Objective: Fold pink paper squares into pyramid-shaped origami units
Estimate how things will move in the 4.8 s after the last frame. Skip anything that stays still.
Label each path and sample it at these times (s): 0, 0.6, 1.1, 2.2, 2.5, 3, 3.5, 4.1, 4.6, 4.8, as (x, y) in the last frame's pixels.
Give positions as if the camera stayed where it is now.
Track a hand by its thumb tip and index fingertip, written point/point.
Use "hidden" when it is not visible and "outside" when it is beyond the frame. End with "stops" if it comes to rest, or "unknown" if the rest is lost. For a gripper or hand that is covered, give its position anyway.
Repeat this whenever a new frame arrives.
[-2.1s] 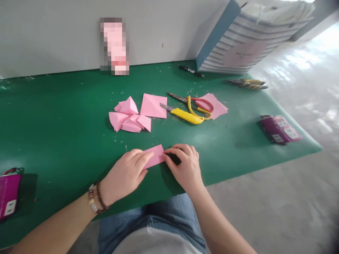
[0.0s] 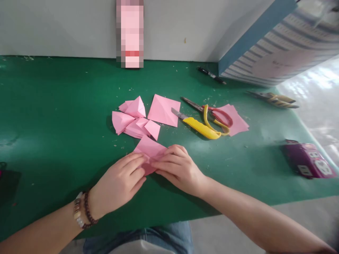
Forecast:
left hand: (145, 175)/(149, 171) (149, 181)/(154, 168) (151, 184)/(157, 167) (138, 166)/(154, 157) (137, 167)/(153, 158) (143, 169)/(152, 161) (145, 170)/(153, 165) (138, 166)/(152, 163) (134, 167)/(151, 163) (133, 167)/(151, 165)
right hand: (156, 168)/(153, 165) (158, 162)/(155, 163) (159, 161)/(155, 163) (158, 172)/(154, 170) (150, 183)/(145, 174) (160, 199)/(155, 195) (164, 194)/(161, 187) (166, 166)/(165, 167) (144, 171)/(143, 171) (153, 174)/(149, 174)

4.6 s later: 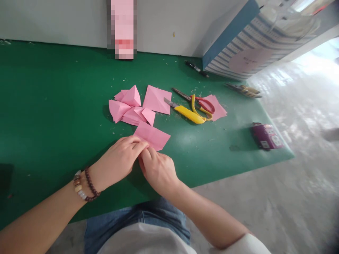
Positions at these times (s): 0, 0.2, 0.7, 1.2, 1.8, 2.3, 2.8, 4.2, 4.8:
left hand: (133, 151)/(149, 146) (132, 151)/(149, 148) (137, 153)/(154, 151) (141, 160)/(151, 154) (145, 171)/(150, 160) (146, 171)/(155, 155) (146, 171)/(152, 161) (144, 177)/(153, 160) (143, 176)/(151, 161)
right hand: (143, 155)/(141, 155) (151, 154)/(148, 154) (168, 163)/(162, 159) (167, 146)/(162, 147) (161, 152)/(158, 151) (156, 147)/(155, 147) (156, 146)/(154, 147) (161, 180)/(163, 173) (178, 156)/(182, 155)

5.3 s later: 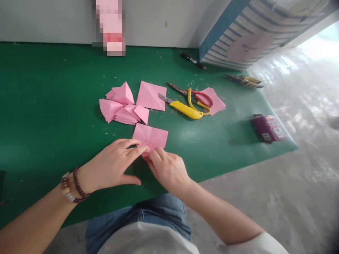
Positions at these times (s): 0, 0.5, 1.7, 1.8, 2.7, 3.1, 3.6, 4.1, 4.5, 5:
left hand: (138, 179)/(147, 148) (138, 175)/(145, 160) (139, 182)/(147, 162) (138, 181)/(146, 163) (139, 183)/(150, 161) (139, 182)/(151, 160) (139, 182)/(151, 160) (139, 183)/(149, 161) (139, 183)/(152, 160) (137, 183)/(149, 154)
right hand: (148, 156)/(148, 158) (172, 141)/(162, 139) (155, 149)/(153, 150) (154, 149)/(153, 151) (154, 149)/(151, 150) (153, 149)/(149, 149) (153, 149)/(148, 149) (163, 181)/(160, 177) (166, 174)/(166, 169) (162, 152)/(161, 154)

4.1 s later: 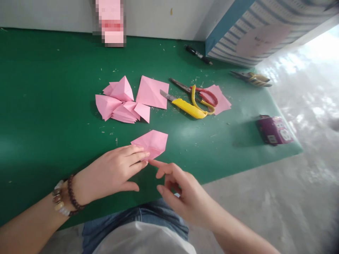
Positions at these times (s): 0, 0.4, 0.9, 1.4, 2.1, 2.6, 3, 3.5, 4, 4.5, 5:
pink paper square: (150, 145) (151, 144) (151, 145) (151, 146) (150, 152) (147, 150) (146, 149) stops
left hand: (137, 185)/(148, 162) (137, 185)/(151, 161) (135, 185)/(149, 155) (136, 187)/(149, 156) (138, 182)/(143, 165) (139, 187)/(143, 169) (138, 186)/(144, 168) (137, 186)/(146, 168) (137, 186)/(149, 165) stops
right hand: (163, 185)/(160, 181) (166, 177)/(167, 172) (163, 153)/(162, 155) (144, 172)/(148, 176) (169, 157)/(163, 158) (162, 159)/(156, 158) (159, 152)/(154, 154) (158, 153)/(153, 153) (157, 152)/(153, 152) stops

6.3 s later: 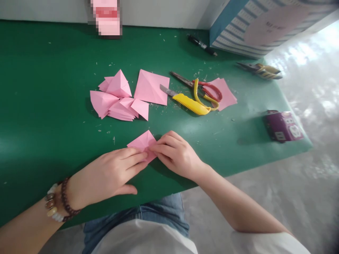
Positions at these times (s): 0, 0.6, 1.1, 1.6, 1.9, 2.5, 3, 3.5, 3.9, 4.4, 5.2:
pink paper square: (144, 145) (144, 146) (146, 147) (146, 148) (146, 147) (145, 147) (145, 147) (145, 147) (145, 149) (141, 150) (136, 149)
left hand: (136, 186)/(150, 161) (135, 186)/(148, 167) (136, 188)/(147, 167) (135, 186)/(147, 168) (134, 183)/(147, 167) (133, 189)/(152, 159) (135, 190)/(152, 152) (135, 192)/(151, 163) (137, 188)/(146, 166) (128, 142)/(130, 132) (128, 141)/(122, 138)
right hand: (155, 150)/(149, 150) (155, 150)/(149, 150) (182, 163)/(174, 165) (162, 193)/(152, 182) (168, 182)/(162, 170) (164, 148)/(163, 150) (147, 165)/(147, 169) (161, 150)/(161, 153) (169, 148)/(168, 147) (152, 139)/(146, 136) (143, 139)/(143, 129)

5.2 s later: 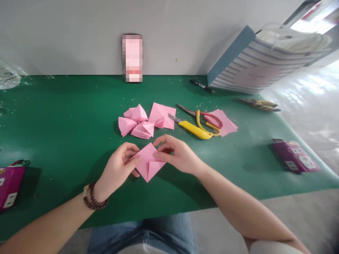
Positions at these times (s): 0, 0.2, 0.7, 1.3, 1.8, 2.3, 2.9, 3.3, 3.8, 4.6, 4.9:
pink paper square: (149, 162) (149, 157) (150, 150) (148, 163) (152, 161) (149, 159) (146, 154) (144, 154) (148, 156) (145, 157) (145, 159)
left hand: (144, 154)/(138, 152) (142, 153)/(141, 144) (141, 151)/(140, 142) (149, 159)/(149, 153) (148, 170)/(143, 158) (144, 161)/(139, 142) (136, 154)/(147, 157) (145, 155)/(151, 151) (147, 154)/(152, 150) (144, 150)/(148, 152) (144, 151)/(148, 152)
right hand: (155, 154)/(155, 146) (154, 151)/(159, 146) (160, 146)/(158, 137) (155, 151)/(160, 148) (162, 146)/(168, 147) (156, 149)/(155, 147) (159, 150)/(155, 150) (158, 154)/(146, 151) (159, 158)/(152, 150) (159, 156)/(150, 158) (159, 155)/(149, 155)

